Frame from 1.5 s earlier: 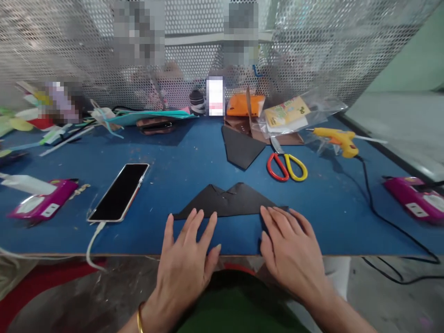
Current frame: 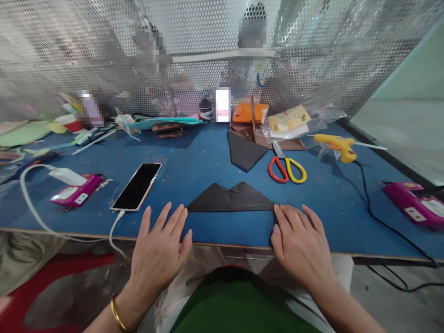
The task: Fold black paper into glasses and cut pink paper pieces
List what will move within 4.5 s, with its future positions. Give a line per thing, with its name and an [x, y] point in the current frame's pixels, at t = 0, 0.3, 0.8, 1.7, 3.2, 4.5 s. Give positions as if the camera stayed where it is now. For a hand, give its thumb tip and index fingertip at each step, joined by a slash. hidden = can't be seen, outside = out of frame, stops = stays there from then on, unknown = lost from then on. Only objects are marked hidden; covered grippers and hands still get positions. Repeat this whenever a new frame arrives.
brown paper butterfly: [253, 125] [253, 125] [253, 125] [253, 125] [253, 125] [273, 119]
left hand: [191, 233]/[189, 210] [225, 236]/[223, 210] [227, 237]/[226, 209] [226, 238]/[220, 206] [235, 206]/[241, 205] [240, 218]/[243, 205]
right hand: [275, 224]/[275, 207] [275, 224]/[276, 205] [238, 231]/[237, 210] [294, 223]/[291, 206] [270, 212]/[260, 202] [272, 141]/[274, 129]

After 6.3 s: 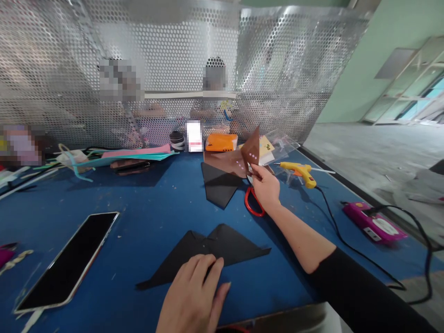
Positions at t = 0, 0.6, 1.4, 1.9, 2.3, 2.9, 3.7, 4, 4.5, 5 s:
brown paper butterfly: [244, 157] [244, 170] stops
left hand: [223, 280]/[224, 259] [197, 285]/[206, 273] [196, 276]/[205, 269] [199, 270]/[204, 270] [198, 262]/[203, 269] [201, 258]/[196, 270] [196, 266]/[184, 272] [186, 260]/[180, 273] [188, 259]/[176, 273] [185, 264]/[167, 275]
right hand: [254, 175]/[249, 166] [241, 240]/[235, 239] [225, 275]/[216, 268] [218, 260]/[214, 267] [218, 257]/[214, 268] [222, 254]/[218, 266] [223, 255]/[221, 264] stops

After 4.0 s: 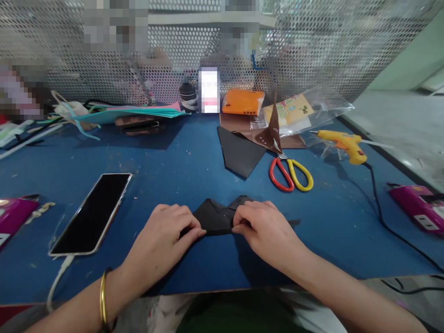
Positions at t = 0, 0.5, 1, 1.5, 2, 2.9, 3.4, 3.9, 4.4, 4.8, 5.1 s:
left hand: [204, 226]/[197, 237] [206, 226]/[193, 237] [202, 230]/[184, 238] [199, 229]/[174, 236] [191, 229]/[172, 236] [184, 228]/[180, 230] [235, 265]/[228, 229] [249, 282]/[228, 230] [249, 279]/[238, 228] [246, 272]/[236, 229] [245, 271]/[237, 229]
right hand: [241, 224]/[239, 231] [241, 224]/[240, 231] [240, 224]/[241, 232] [240, 224]/[241, 231] [239, 225]/[242, 231] [239, 225]/[244, 228] [239, 225]/[245, 229] [246, 222]/[249, 230] [248, 223]/[251, 228] [252, 221]/[253, 223] [254, 223]/[258, 225]

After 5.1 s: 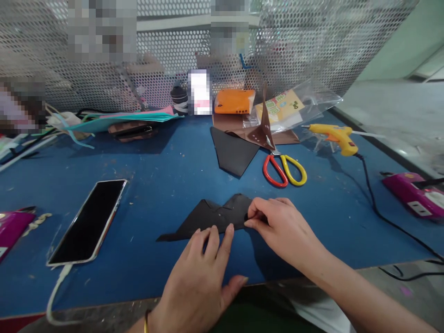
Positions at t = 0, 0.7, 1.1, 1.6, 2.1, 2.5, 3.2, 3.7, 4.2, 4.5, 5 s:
folded black paper glasses: [221, 216] [222, 216] [222, 217] [221, 217] [222, 216] [227, 216] [225, 191] [225, 190] [233, 202] [237, 204] [242, 213]
left hand: [242, 269]/[232, 228] [243, 265]/[232, 227] [241, 267]/[232, 227] [241, 266]/[232, 226] [214, 247]/[231, 224] [220, 230]/[225, 224] [222, 185]/[218, 193] [219, 182]/[215, 191] [227, 193]/[223, 201] [235, 190]/[231, 201] [266, 184]/[255, 195]
right hand: [250, 221]/[253, 222] [258, 217]/[260, 215] [265, 214]/[266, 211] [274, 213]/[265, 215] [267, 224]/[263, 226] [272, 207]/[258, 211] [243, 199]/[238, 191] [239, 200]/[238, 193] [265, 172]/[259, 174] [278, 167]/[263, 174] [278, 179]/[277, 182]

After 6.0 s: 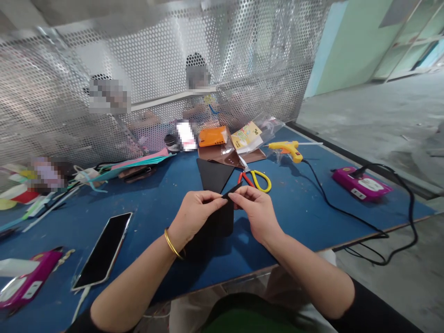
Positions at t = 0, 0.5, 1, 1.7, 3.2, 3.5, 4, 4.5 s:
folded black paper glasses: [215, 223] [220, 222] [217, 227] [219, 223] [225, 222] [224, 225] [225, 227] [225, 223]
left hand: [229, 201]/[227, 205] [230, 192]/[227, 204] [228, 204]/[227, 212] [220, 208]/[220, 213] [206, 222]/[204, 230] [205, 226]/[199, 233] [195, 235]/[189, 238] [185, 232]/[182, 233]
right hand: [228, 194]/[234, 200] [231, 193]/[236, 199] [235, 190]/[240, 198] [226, 199]/[231, 198] [236, 202]/[241, 198] [236, 204]/[242, 201] [239, 205]/[246, 202] [241, 203]/[249, 203]

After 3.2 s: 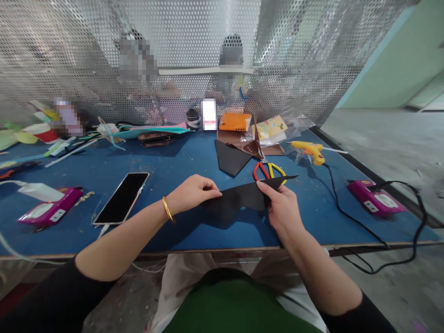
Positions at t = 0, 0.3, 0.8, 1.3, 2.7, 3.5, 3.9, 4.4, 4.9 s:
folded black paper glasses: [241, 198] [239, 200] [240, 202] [240, 198] [241, 198] [230, 225] [228, 212] [227, 216] [228, 216]
left hand: [223, 193]/[218, 200] [221, 197]/[214, 202] [212, 202]/[204, 204] [204, 197]/[199, 198] [207, 197]/[202, 206] [190, 222]/[198, 222] [194, 219]/[200, 218] [199, 232]/[209, 224] [214, 228]/[220, 227]
right hand: [256, 182]/[260, 181] [256, 184]/[260, 183] [257, 186]/[262, 186] [259, 185]/[264, 187] [263, 185]/[267, 187] [276, 236]/[259, 230] [264, 222]/[256, 213] [245, 225]/[237, 221] [240, 223]/[233, 227]

